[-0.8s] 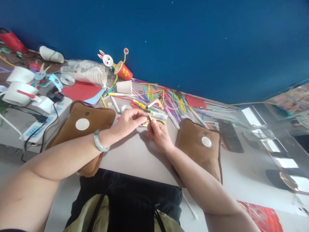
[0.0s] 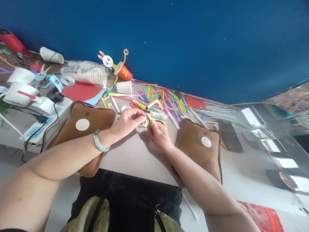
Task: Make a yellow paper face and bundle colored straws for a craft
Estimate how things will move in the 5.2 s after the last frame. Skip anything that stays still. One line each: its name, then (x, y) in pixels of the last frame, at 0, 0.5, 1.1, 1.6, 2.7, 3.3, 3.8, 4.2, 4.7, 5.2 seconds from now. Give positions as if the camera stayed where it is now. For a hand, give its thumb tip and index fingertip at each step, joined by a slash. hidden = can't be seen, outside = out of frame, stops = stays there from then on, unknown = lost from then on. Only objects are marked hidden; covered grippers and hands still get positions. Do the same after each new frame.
small black thread snips: (149, 119) (159, 119) (158, 119) (158, 120) (150, 123) stops
right hand: (152, 118)/(149, 131) (150, 122)/(152, 126) (150, 120)/(152, 124) (149, 121)/(151, 126) (153, 117)/(147, 129) stops

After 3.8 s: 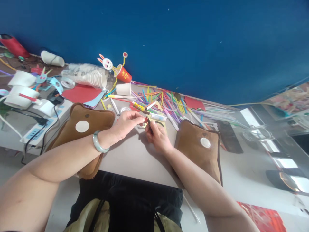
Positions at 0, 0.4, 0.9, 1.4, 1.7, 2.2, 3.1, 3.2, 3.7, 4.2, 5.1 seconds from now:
small black thread snips: (149, 124) (149, 124) (148, 124) (150, 124) (149, 124) (149, 124) (149, 124) (149, 124) (147, 123) (147, 123) (158, 121)
right hand: (152, 118)/(146, 131) (152, 119)/(146, 131) (151, 118)/(147, 131) (153, 117)/(147, 130) (152, 119)/(146, 131) (152, 119)/(146, 131) (152, 118)/(146, 131) (151, 118)/(146, 131) (151, 119)/(146, 132) (150, 120)/(145, 132) (148, 122)/(151, 126)

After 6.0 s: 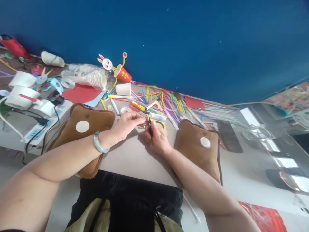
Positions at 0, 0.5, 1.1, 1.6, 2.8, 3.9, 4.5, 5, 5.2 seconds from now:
small black thread snips: (150, 125) (150, 125) (150, 125) (150, 124) (156, 121) (156, 121) (149, 124) stops
right hand: (153, 118)/(146, 129) (153, 118)/(147, 130) (153, 118)/(147, 130) (153, 118)/(148, 131) (148, 122)/(150, 127) (148, 122)/(150, 126) (152, 119)/(145, 130) stops

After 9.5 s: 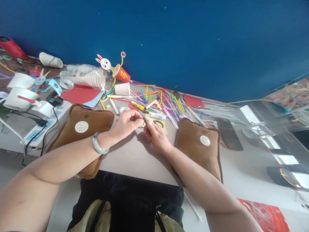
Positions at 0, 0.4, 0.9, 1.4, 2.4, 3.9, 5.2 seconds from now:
small black thread snips: (146, 121) (147, 121) (146, 121) (146, 120) (147, 121) (156, 120) (152, 122)
right hand: (148, 119)/(145, 132) (149, 119)/(145, 131) (148, 120)/(145, 133) (147, 120)/(147, 134) (148, 124)/(151, 132) (147, 123)/(150, 126) (154, 116)/(146, 127)

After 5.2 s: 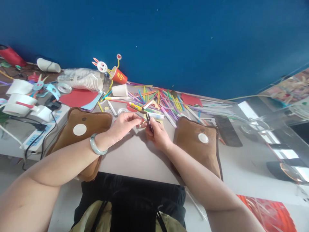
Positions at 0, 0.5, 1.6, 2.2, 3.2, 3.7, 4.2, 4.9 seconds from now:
right hand: (151, 116)/(144, 127) (148, 117)/(143, 131) (145, 121)/(145, 134) (149, 118)/(146, 128) (144, 124)/(149, 127) (150, 116)/(142, 130) (147, 120)/(144, 133) (145, 120)/(146, 134)

